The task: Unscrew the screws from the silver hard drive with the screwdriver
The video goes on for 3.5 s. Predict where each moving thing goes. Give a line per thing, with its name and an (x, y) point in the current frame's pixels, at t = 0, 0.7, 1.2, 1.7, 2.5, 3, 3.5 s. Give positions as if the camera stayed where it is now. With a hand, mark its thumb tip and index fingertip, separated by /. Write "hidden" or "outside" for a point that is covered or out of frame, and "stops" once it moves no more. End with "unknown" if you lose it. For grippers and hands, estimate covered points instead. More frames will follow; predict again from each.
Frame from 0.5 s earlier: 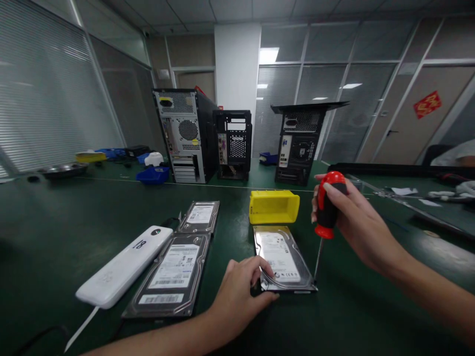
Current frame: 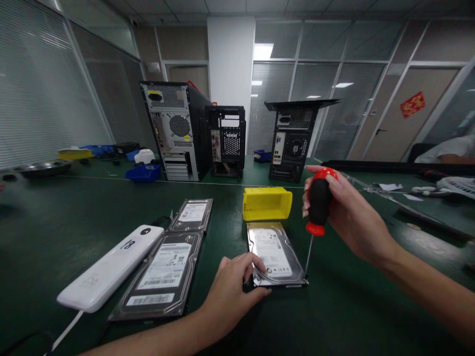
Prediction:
red and black screwdriver: (318, 210) (326, 213) (326, 210) (338, 214) (338, 214) (338, 212) (334, 210)
right hand: (327, 178)/(309, 169) (327, 182)/(319, 175) (336, 176)/(318, 173) (351, 175)/(338, 177) (336, 177)/(344, 176) (342, 174)/(339, 182) (349, 171)/(326, 180)

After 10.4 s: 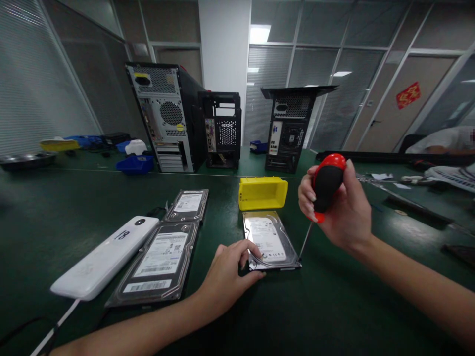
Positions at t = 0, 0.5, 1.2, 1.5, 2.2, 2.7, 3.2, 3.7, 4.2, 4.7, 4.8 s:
right hand: (347, 162)/(313, 174) (327, 172)/(310, 171) (345, 160)/(314, 165) (333, 167)/(316, 172) (352, 159)/(314, 165) (346, 162)/(319, 167) (345, 158)/(318, 161) (336, 160)/(319, 165) (337, 160)/(318, 164) (339, 160)/(316, 170) (346, 158)/(312, 168)

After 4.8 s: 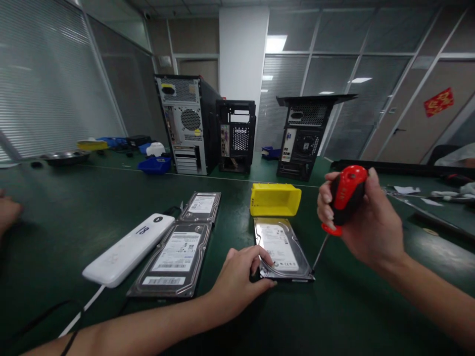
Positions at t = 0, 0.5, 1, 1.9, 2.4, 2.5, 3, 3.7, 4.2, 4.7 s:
red and black screwdriver: (341, 208) (350, 214) (345, 211) (344, 209) (345, 208) (342, 210) (338, 208) (347, 208) stops
right hand: (366, 171)/(329, 179) (384, 175)/(342, 188) (376, 173)/(339, 186) (341, 177)/(338, 184) (351, 179)/(337, 181) (348, 179)/(337, 178) (336, 183)/(334, 180) (349, 173)/(338, 171) (353, 170)/(341, 179) (340, 176)/(340, 187)

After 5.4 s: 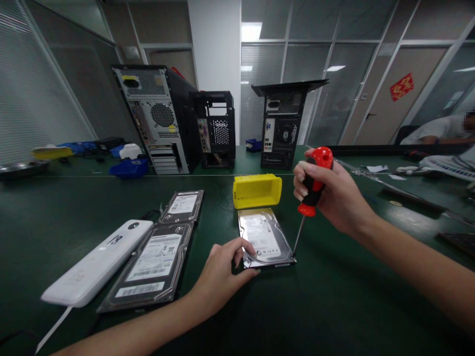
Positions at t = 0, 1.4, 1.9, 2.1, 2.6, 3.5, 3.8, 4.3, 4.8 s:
right hand: (303, 166)/(305, 158) (300, 167)/(302, 162) (308, 156)/(308, 167) (321, 151)/(303, 156) (327, 152)/(306, 154) (318, 157)/(307, 169) (323, 154)/(305, 167) (329, 155)/(300, 168) (304, 169)/(294, 175)

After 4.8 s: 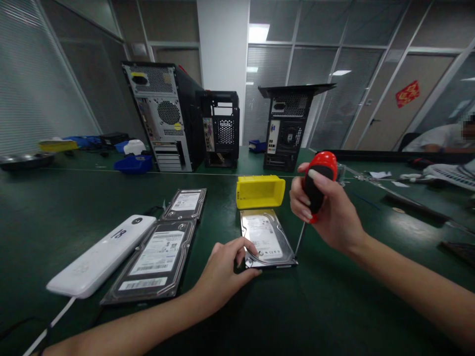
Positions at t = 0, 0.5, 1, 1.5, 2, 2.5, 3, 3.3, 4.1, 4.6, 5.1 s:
red and black screwdriver: (315, 195) (319, 193) (325, 197) (318, 194) (328, 196) (346, 204) (336, 201) (325, 199) (319, 194) (325, 197) (323, 194)
right hand: (312, 172)/(300, 177) (319, 168)/(317, 165) (319, 171)/(326, 162) (319, 167)/(313, 158) (321, 165)/(325, 161) (362, 169)/(351, 167) (368, 155)/(340, 169) (345, 156)/(323, 170) (338, 160)/(319, 173) (340, 154)/(325, 177) (331, 155)/(322, 173)

